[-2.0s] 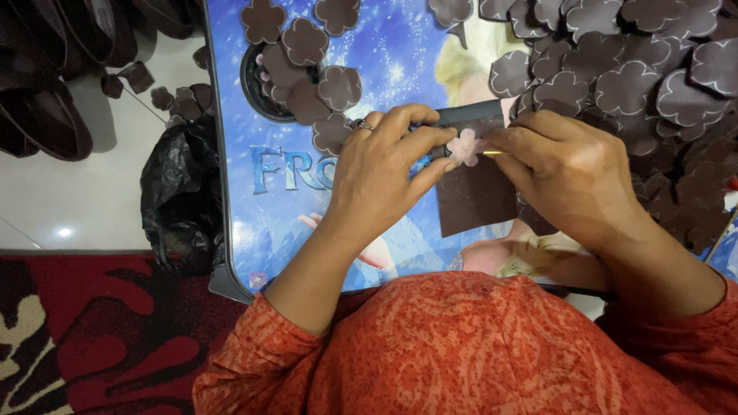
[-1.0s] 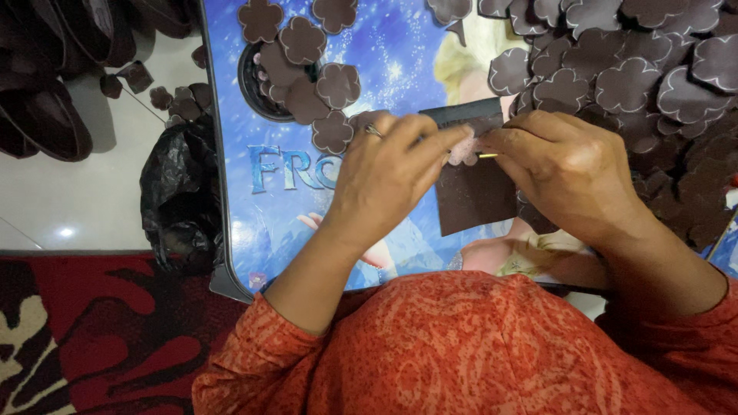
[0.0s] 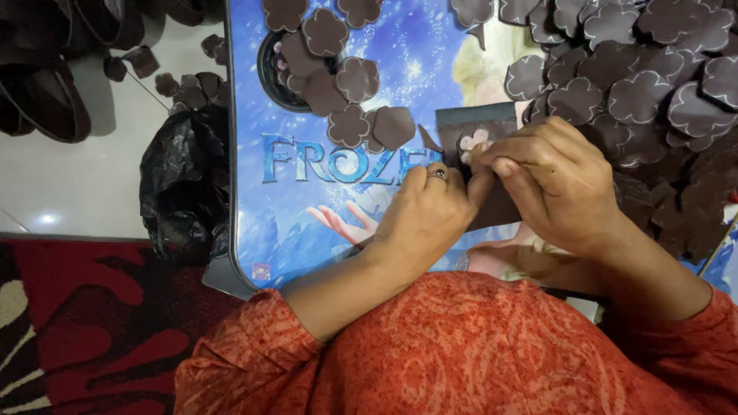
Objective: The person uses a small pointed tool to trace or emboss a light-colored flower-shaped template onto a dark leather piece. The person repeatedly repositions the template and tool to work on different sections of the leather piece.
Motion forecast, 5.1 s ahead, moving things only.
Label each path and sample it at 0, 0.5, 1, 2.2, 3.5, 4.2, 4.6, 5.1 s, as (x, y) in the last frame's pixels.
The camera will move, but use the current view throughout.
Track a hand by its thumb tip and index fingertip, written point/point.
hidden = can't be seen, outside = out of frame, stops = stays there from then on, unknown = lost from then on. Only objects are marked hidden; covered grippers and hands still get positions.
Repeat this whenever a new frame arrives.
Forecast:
thin yellow pointed tool: (525, 165) (524, 167) (527, 168) (525, 157) (531, 148) (537, 147) (539, 148) (536, 155)
left hand: (456, 190)/(473, 165) (457, 188)/(475, 163) (460, 190)/(471, 174) (462, 193)/(475, 160) (464, 191)/(474, 160) (460, 186)/(479, 151) (459, 186)/(477, 148) (460, 183)/(480, 142)
right hand: (494, 158)/(493, 153) (489, 163)/(492, 156) (489, 165)/(491, 160) (491, 150)/(491, 148) (499, 135)/(499, 132) (514, 141)/(518, 139) (515, 143)/(524, 141) (514, 154)/(524, 152)

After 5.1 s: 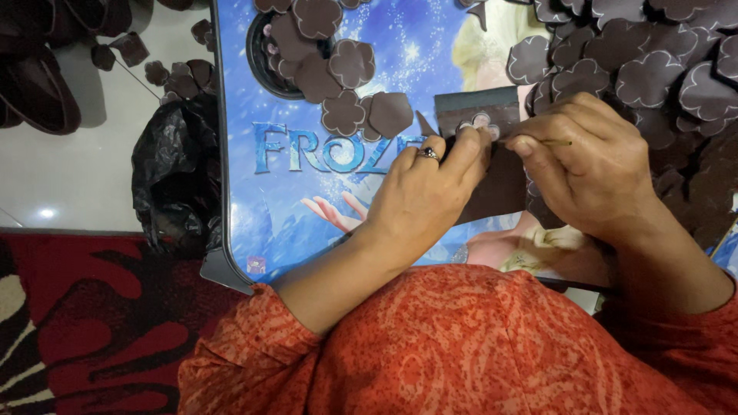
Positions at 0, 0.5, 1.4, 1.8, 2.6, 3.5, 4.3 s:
thin yellow pointed tool: (540, 142) (542, 135) (519, 151) (517, 149) (517, 150) (524, 142) (513, 134)
left hand: (460, 171)/(481, 129) (459, 149)/(479, 127) (455, 145)/(473, 122) (457, 142)/(472, 123) (456, 139)/(469, 123) stops
right hand: (517, 141)/(526, 139) (526, 129)/(530, 137) (493, 155)/(495, 151) (492, 151)/(496, 149) (494, 152)/(502, 148) (502, 142)/(515, 143) (503, 134)/(509, 133)

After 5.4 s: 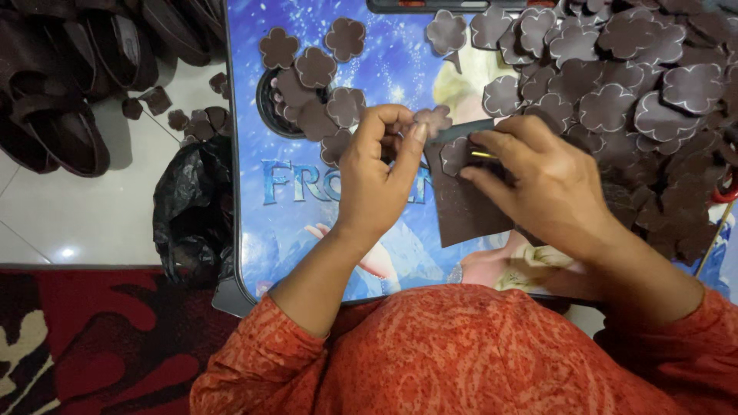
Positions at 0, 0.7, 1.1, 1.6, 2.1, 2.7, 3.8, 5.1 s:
pale pink flower template: (434, 120) (465, 152) (470, 167) (500, 190) (483, 181) (520, 173) (471, 178) (472, 175)
thin yellow pointed tool: (483, 154) hidden hidden (522, 192) (512, 182) (552, 181) (509, 165) (511, 182)
small dark brown leather piece: (455, 156) (652, 73) (687, 138) hidden hidden hidden hidden hidden
small dark brown leather piece: (346, 107) (346, 107) (346, 107) (346, 107) (357, 101) (409, 112) (467, 168) (471, 170)
left hand: (421, 128)/(411, 122) (448, 159)/(444, 144) (454, 172)/(451, 158) (483, 200)/(485, 188) (379, 119)/(352, 95) (388, 113)/(388, 114) (462, 202)/(455, 157) (460, 194)/(457, 163)
right hand: (470, 175)/(482, 138) (690, 88)/(696, 62) (728, 138)/(729, 122) (504, 200)/(514, 180) (497, 191)/(504, 174) (531, 175)/(531, 162) (486, 177)/(490, 156) (489, 190)/(497, 169)

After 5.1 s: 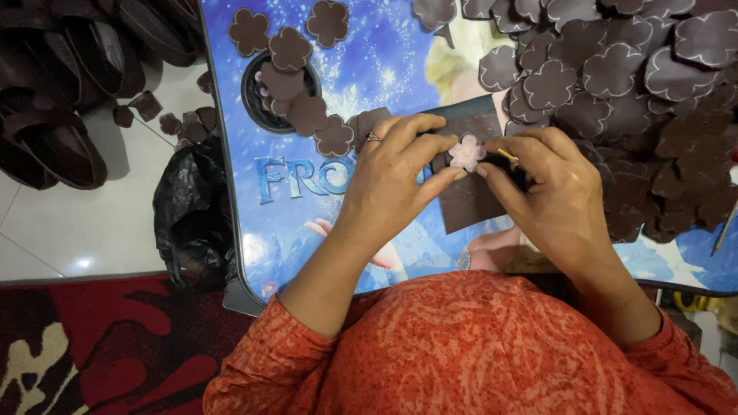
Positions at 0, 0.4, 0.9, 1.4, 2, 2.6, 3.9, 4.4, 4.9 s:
thin yellow pointed tool: (509, 157) (507, 155) (505, 156) (502, 159) (501, 156) (501, 156) (512, 171) stops
left hand: (456, 174)/(451, 141) (442, 160)/(449, 141) (442, 158)/(449, 142) (434, 157)/(448, 141) (447, 157)/(444, 143) (449, 164)/(461, 147) (462, 196)/(467, 178) (463, 196)/(471, 171) (465, 199)/(471, 171)
right hand: (486, 167)/(493, 145) (481, 167)/(492, 142) (478, 173)/(489, 142) (477, 173)/(487, 142) (475, 170)/(490, 141) (474, 172)/(490, 142) (485, 163)/(482, 163) stops

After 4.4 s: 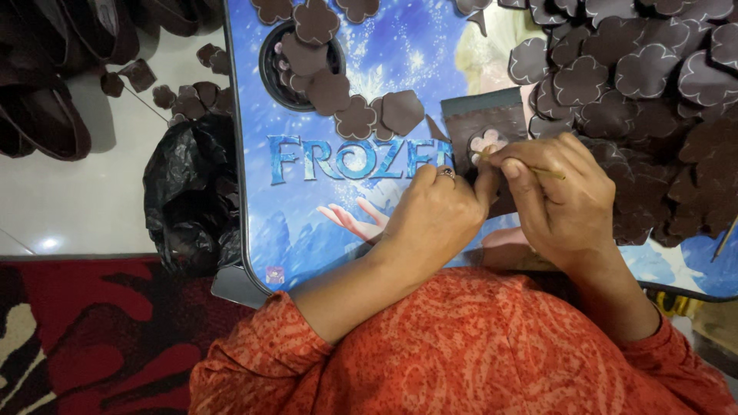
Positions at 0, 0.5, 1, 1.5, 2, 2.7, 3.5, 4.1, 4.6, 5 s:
thin yellow pointed tool: (528, 167) (528, 165) (541, 151) (544, 144) (548, 156) (551, 154) (555, 166) (562, 164) (550, 170) (539, 175)
left hand: (469, 192)/(479, 167) (470, 195)/(479, 167) (468, 195)/(486, 151) (468, 194)/(485, 152) (466, 192)/(488, 150) (472, 182)/(485, 151) (473, 167)/(483, 146) stops
right hand: (506, 159)/(502, 159) (504, 158)/(499, 157) (518, 137)/(517, 147) (524, 132)/(520, 139) (529, 141)/(529, 146) (537, 140)/(532, 149) (537, 148)/(532, 164) (546, 143)/(536, 162) (528, 155)/(526, 166) (510, 164)/(512, 171)

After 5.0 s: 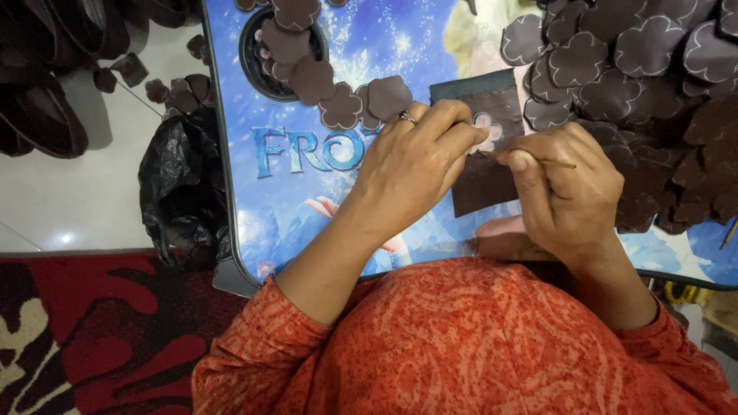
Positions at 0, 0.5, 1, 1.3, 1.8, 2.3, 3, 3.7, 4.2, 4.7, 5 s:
pale pink flower template: (485, 133) (483, 133) (485, 133) (485, 133) (486, 132) (490, 131) (487, 133) (461, 92) (472, 111) (507, 156) (508, 144)
thin yellow pointed tool: (536, 160) (547, 158) (530, 160) (529, 161) (526, 155) (526, 157) (571, 148) (490, 126) (550, 135) (540, 166) (533, 144)
small dark brown leather piece: (489, 126) (488, 126) (488, 126) (489, 126) (490, 127) (496, 128) (491, 130) (471, 128) (516, 140) hidden hidden
left hand: (467, 151)/(479, 133) (465, 150)/(476, 133) (466, 145)/(471, 136) (465, 146)/(471, 135) (469, 156)/(481, 100) (472, 159)/(487, 99) (470, 154)/(478, 105) (441, 102)/(435, 87) (451, 120)/(452, 100) (481, 157)/(486, 146) (453, 120)/(450, 78)
right hand: (506, 149)/(508, 156) (525, 142)/(522, 152) (504, 149)/(504, 156) (507, 151)/(504, 158) (507, 140)/(505, 145) (498, 145)/(501, 146) (561, 136)/(545, 155) (476, 148)/(493, 108) (534, 137)/(544, 114) (524, 176)/(542, 146) (517, 152)/(524, 133)

